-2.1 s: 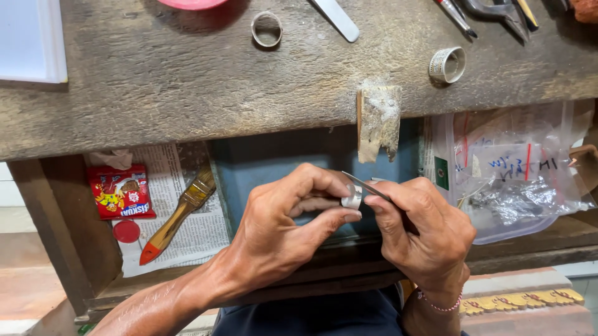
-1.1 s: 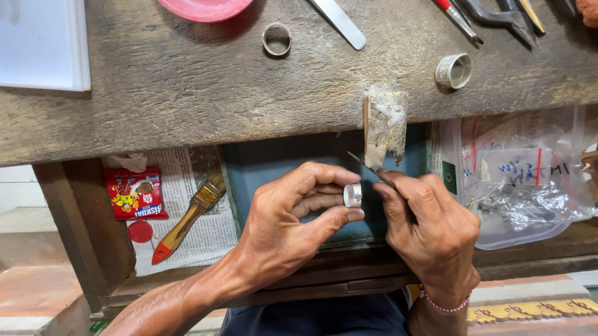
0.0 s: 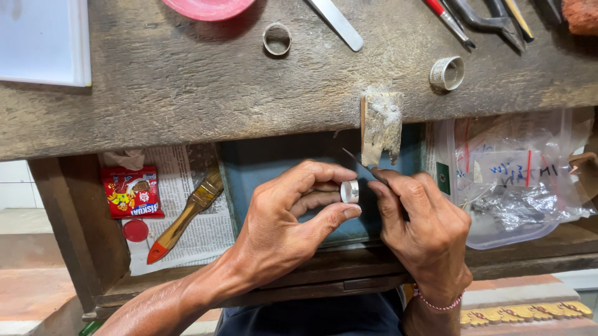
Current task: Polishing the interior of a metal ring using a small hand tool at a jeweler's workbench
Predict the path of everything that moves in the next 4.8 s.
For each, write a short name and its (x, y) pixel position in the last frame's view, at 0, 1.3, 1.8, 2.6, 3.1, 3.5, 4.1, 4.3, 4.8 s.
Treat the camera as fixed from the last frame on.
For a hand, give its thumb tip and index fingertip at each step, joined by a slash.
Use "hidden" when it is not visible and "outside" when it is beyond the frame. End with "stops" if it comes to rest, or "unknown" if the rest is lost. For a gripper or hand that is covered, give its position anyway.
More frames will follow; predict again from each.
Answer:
wide plain silver ring: (349, 191) (370, 111) (387, 98) (397, 84) (395, 84) (399, 82) (399, 85) stops
small metal needle file: (367, 168) (430, 177) (419, 135) (397, 130) (397, 129) (404, 134) (404, 130) stops
left hand: (354, 212)/(353, 181) (370, 134)/(388, 99) (393, 121)/(407, 80) (399, 97)/(399, 63) (403, 93)/(389, 91) (405, 89)/(391, 87) (405, 92)/(400, 74) (400, 99)/(400, 69) (400, 95)/(399, 68)
right hand: (378, 183)/(382, 178) (430, 202)/(441, 173) (431, 180)/(439, 145) (427, 170)/(419, 142) (436, 161)/(421, 135) (445, 162)/(425, 140) (453, 157)/(431, 134) (448, 158)/(427, 136) (451, 156)/(431, 131)

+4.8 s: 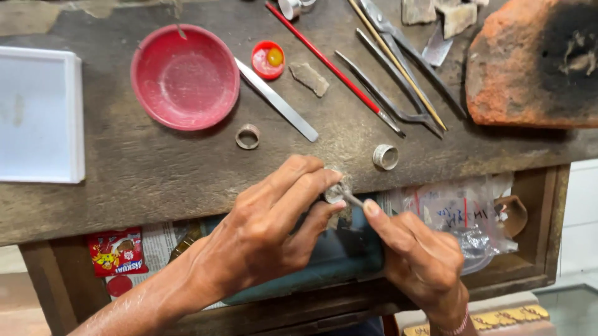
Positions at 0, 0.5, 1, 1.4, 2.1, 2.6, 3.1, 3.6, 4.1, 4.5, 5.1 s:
small metal needle file: (354, 200) (355, 199) (354, 201) (353, 207) (351, 201) (352, 209) (353, 211) (351, 212) (352, 213) (350, 206) (349, 205)
left hand: (339, 199)/(337, 179) (338, 200)/(335, 179) (337, 199)/(334, 178) (334, 200)/(333, 181) (334, 206)/(333, 183) (327, 199)/(332, 184) (328, 202)/(332, 184) (327, 202)/(330, 186) (329, 201)/(330, 191) (328, 198)/(328, 197) (330, 204)/(325, 200)
right hand: (390, 225)/(372, 206) (389, 223)/(372, 206) (386, 228)/(369, 210) (382, 232)/(369, 216) (377, 229)/(365, 210) (381, 236)/(368, 218) (381, 238)/(371, 220) (375, 239)/(367, 222) (376, 241)/(366, 224) (373, 242)/(361, 217) (374, 238)/(364, 216)

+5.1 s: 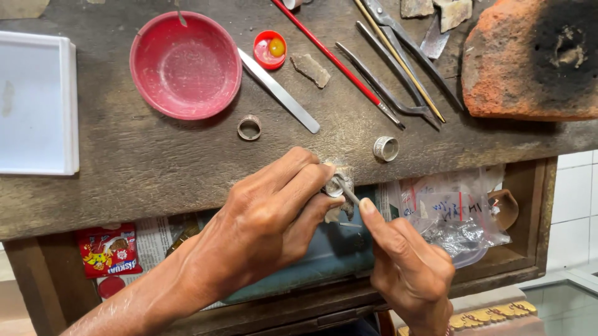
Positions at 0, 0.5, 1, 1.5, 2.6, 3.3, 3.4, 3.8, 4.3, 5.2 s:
wide plain silver ring: (335, 186) (333, 187) (336, 184) (343, 182) (309, 158) (297, 148) (296, 148) (296, 148) (300, 170) (307, 156)
small metal needle file: (351, 195) (351, 194) (350, 197) (390, 191) (429, 227) (363, 200) (363, 196) (355, 199) stops
left hand: (336, 191)/(330, 187) (334, 191)/(329, 187) (336, 192)/(336, 180) (346, 197)/(342, 171) (310, 184)/(322, 137) (299, 175)/(310, 133) (297, 172)/(306, 133) (300, 172)/(301, 135) (321, 191)/(297, 174) (313, 189)/(314, 126)
right hand: (376, 227)/(367, 205) (384, 225)/(366, 203) (382, 231)/(369, 207) (399, 227)/(411, 206) (430, 247)/(447, 236) (374, 227)/(381, 210) (380, 219)/(382, 204) (368, 222)/(375, 206) (366, 226)/(372, 206) (365, 220)/(365, 195)

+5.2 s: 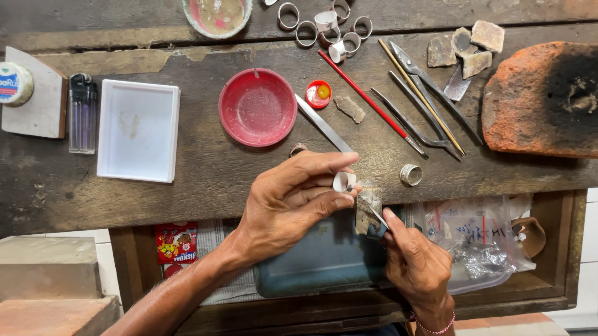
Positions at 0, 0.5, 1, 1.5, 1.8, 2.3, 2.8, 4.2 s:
left hand: (347, 207)/(351, 160) (348, 206)/(352, 175) (346, 202)/(352, 174) (345, 204)/(346, 173) stops

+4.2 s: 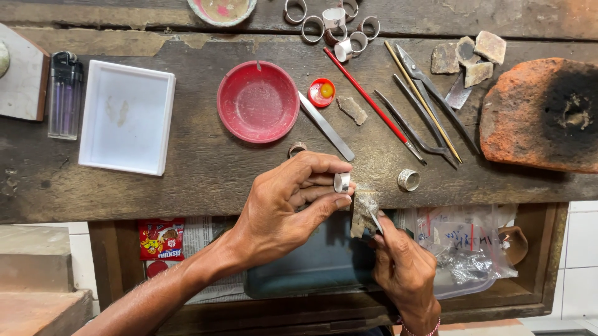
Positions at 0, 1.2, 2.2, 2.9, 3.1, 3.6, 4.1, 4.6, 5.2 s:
wide plain silver ring: (342, 182) (343, 183) (339, 174) (334, 173) (335, 175) (340, 184) (343, 190) (345, 194) (363, 190)
small metal needle file: (377, 222) (376, 220) (377, 221) (378, 221) (378, 221) (379, 220) (380, 220) (379, 220) (400, 222)
left hand: (345, 202)/(347, 172) (346, 203)/(346, 171) (329, 179)/(336, 163) (320, 168)/(347, 162) (320, 170)/(348, 162) (335, 207)/(358, 168) (340, 216)/(361, 173) (347, 218)/(364, 179) (367, 206)/(371, 183)
right hand: (380, 240)/(383, 219) (380, 239)/(383, 219) (381, 239)/(383, 219) (383, 241)/(384, 220) (382, 240)/(384, 219) (381, 240)/(384, 219) (380, 238)/(384, 219) (382, 240)/(385, 219) (403, 245)/(410, 229)

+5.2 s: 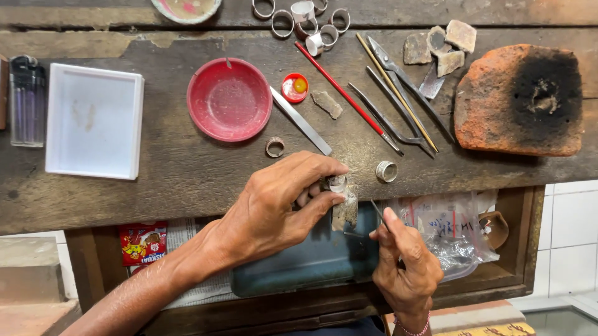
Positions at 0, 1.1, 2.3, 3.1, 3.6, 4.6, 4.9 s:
small metal needle file: (379, 213) (361, 206) (357, 196) (361, 197) stops
left hand: (341, 199)/(343, 175) (349, 193)/(349, 178) stops
right hand: (382, 235)/(388, 219) (385, 231)/(374, 213) (394, 217)/(371, 201) (401, 217)/(375, 204) (406, 214)/(380, 201) (410, 211)/(383, 198) (410, 210)/(382, 199)

